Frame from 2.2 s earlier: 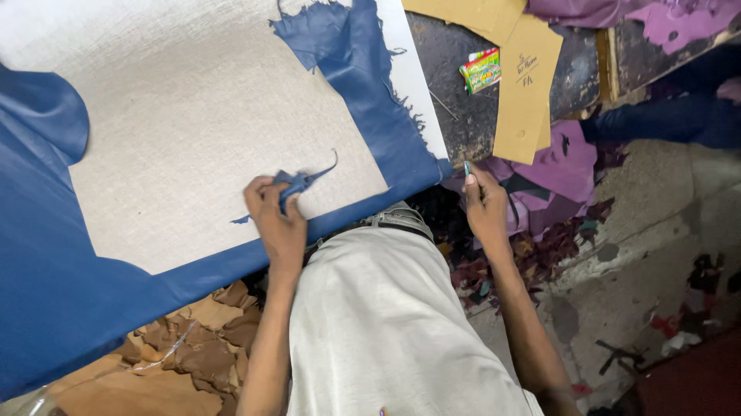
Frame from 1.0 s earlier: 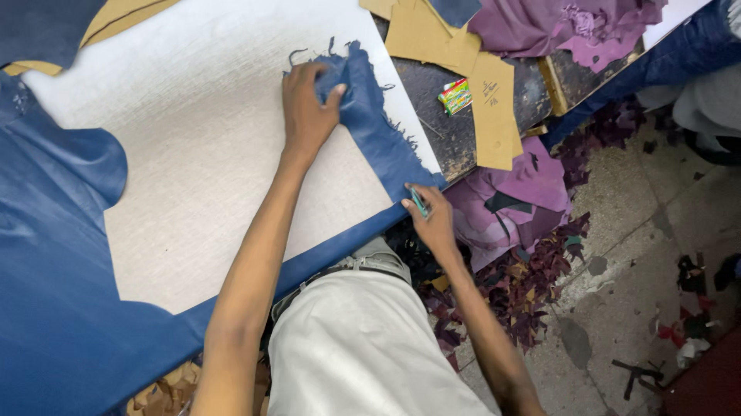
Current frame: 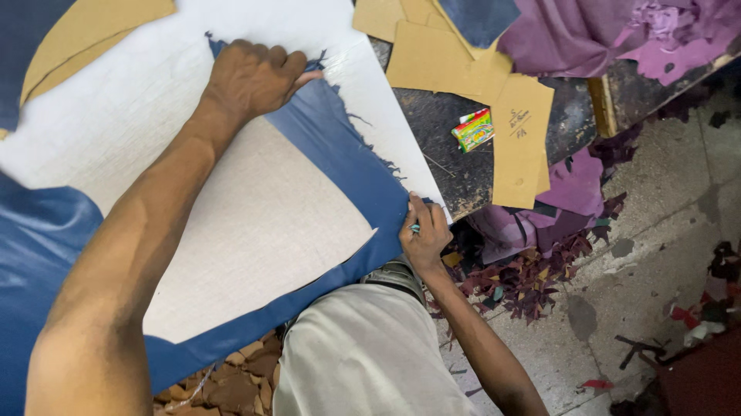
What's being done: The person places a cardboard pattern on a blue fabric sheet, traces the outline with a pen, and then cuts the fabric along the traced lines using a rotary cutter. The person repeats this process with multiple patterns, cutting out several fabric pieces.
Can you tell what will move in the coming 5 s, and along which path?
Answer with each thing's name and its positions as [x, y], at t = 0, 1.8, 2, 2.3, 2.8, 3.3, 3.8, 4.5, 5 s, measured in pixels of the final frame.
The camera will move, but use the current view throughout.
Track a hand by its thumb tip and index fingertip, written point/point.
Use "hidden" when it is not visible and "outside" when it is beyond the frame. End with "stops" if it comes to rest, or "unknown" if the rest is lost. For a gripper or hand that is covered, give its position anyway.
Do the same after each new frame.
large blue leather sheet: [29, 289] [84, 376] stops
teal cutting knife: [415, 229] hidden outside [433, 193] [443, 180] [487, 116] [406, 230] [364, 174] [423, 180]
short rectangular cardboard pattern with hole: hidden hidden hidden [348, 159] [340, 164] [338, 167] [338, 172] [339, 151] [347, 152]
small colorful packet: [474, 131] [474, 131] [474, 131] [474, 131] [474, 131] [476, 122] [383, 251] hidden hidden
left hand: [313, 78]/[278, 72] [317, 140]/[290, 102] [312, 145]/[299, 116] [304, 151]/[287, 113] [318, 155]/[310, 125] [317, 162]/[296, 132] [400, 274]/[375, 220] [373, 328]/[378, 318] [374, 322]/[380, 313]

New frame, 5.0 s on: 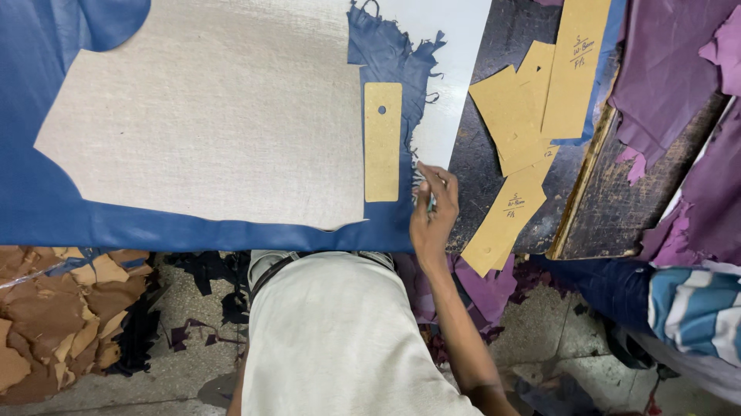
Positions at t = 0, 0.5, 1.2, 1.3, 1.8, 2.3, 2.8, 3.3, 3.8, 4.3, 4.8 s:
teal cutting knife: [430, 201] [440, 230] [440, 226] [440, 229] [426, 225] [409, 101] [444, 99] [477, 97] [457, 171] [412, 161] [409, 104]
left hand: [277, 312]/[285, 307] [271, 312]/[279, 307] [272, 307]/[279, 302] [271, 307]/[279, 302] [256, 304]/[260, 301] [368, 206]/[395, 129] [380, 205]/[394, 132] [378, 209]/[391, 141] [379, 211]/[390, 140] [380, 212]/[389, 140] [379, 211]/[390, 130]
right hand: [420, 182]/[416, 166] [433, 212]/[419, 210] [432, 211]/[417, 210] [433, 212]/[418, 211] [414, 213]/[407, 207] [416, 111]/[410, 86] [409, 94]/[383, 74] [428, 108]/[408, 79] [454, 180]/[457, 166] [413, 171]/[419, 152] [409, 111]/[415, 93]

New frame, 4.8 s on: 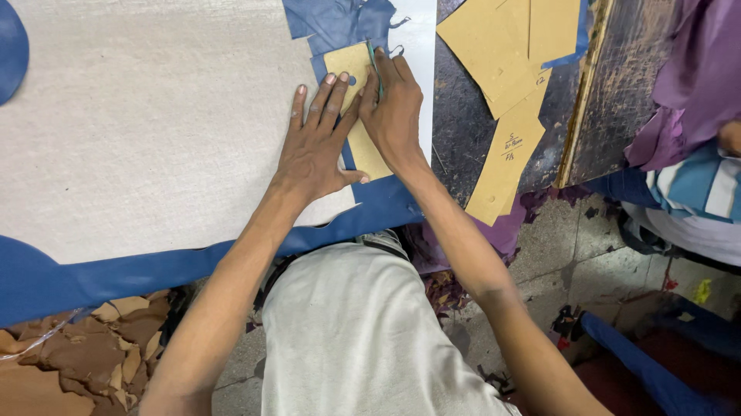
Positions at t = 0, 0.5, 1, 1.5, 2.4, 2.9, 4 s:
large blue leather sheet: [29, 283] [29, 283] [29, 283] [29, 283] [29, 283] [29, 283] outside
teal cutting knife: [373, 60] [400, 189] [403, 188] [422, 177] [417, 183] [442, 199] [403, 169]
short rectangular cardboard pattern with hole: [361, 116] [360, 119] [357, 113] [361, 112] [355, 124] [393, 117] outside
rectangular blue leather piece: hidden hidden hidden hidden hidden [415, 144] [470, 15]
frayed blue leather offcut: hidden hidden hidden hidden [335, 22] [343, 9] [126, 335]
left hand: [370, 185]/[360, 94] [366, 186]/[358, 92] [362, 147]/[353, 77] [365, 133]/[354, 47] [353, 107]/[340, 52] [426, 223]/[437, 209] [67, 353]/[78, 317]
right hand: [375, 69]/[377, 44] [395, 202]/[399, 185] [411, 204]/[407, 182] [381, 199]/[354, 178] [426, 193]/[422, 177] [444, 177]/[415, 177] [381, 191]/[400, 165]

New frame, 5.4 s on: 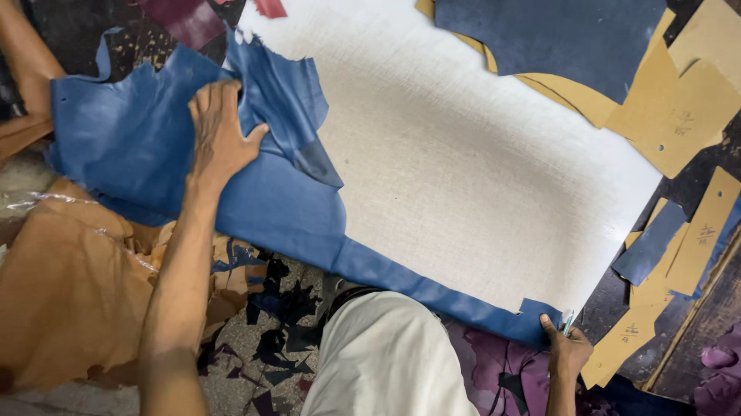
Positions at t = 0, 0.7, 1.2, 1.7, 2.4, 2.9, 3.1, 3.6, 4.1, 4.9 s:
large blue leather sheet: [220, 173] [253, 187] [343, 169] [350, 182] [386, 215] [429, 232] [413, 236] [391, 239] [375, 210] [368, 215]
teal cutting knife: [567, 324] [593, 332] [619, 235] [607, 270] [602, 281] [610, 284] [606, 283] [591, 309] [550, 343] [557, 351]
right hand: [542, 311]/[552, 328] [574, 310]/[579, 318] [603, 215]/[612, 229] [571, 246]/[601, 268] [600, 258]/[599, 283] [603, 259]/[604, 282] [587, 258]/[596, 280] [579, 293]/[581, 301] [522, 331]/[543, 343] [530, 337]/[545, 347]

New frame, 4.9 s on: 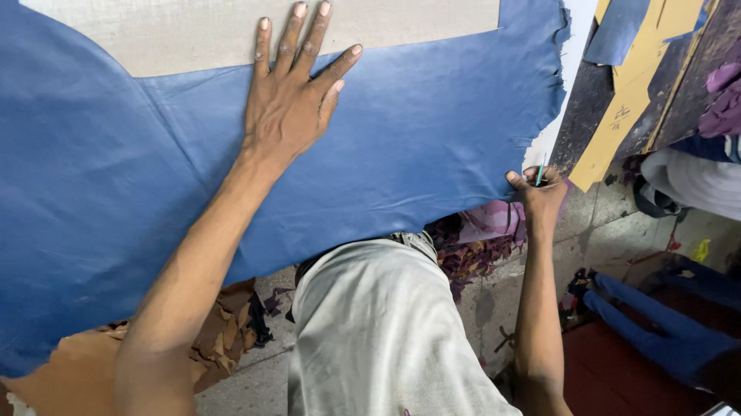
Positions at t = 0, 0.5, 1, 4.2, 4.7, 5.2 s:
large blue leather sheet: [261, 185] [259, 170] [261, 163] [280, 138] [337, 128] [351, 132]
teal cutting knife: [540, 173] [541, 175] [539, 175] [581, 47] [582, 31] [622, 49]
left hand: [343, 84]/[362, 49] [262, 148]/[237, 110] [206, 265]/[209, 240] unknown
right hand: [508, 173]/[527, 175] [511, 171]/[527, 177] [510, 163]/[527, 174] [577, 13]/[583, 35] [581, 27]/[583, 27] [606, 38]/[606, 52]

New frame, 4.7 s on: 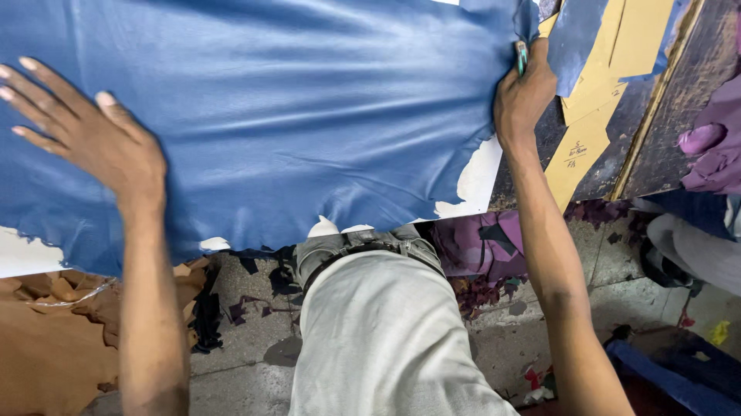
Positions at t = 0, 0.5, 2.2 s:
large blue leather sheet: [261, 121] [278, 129] [189, 114]
teal cutting knife: [521, 55] [560, 78] [503, 104]
left hand: [109, 96]/[44, 67] [518, 129]/[516, 76] outside
right hand: [526, 54]/[527, 54] [549, 67]/[550, 82] [230, 88]/[206, 48]

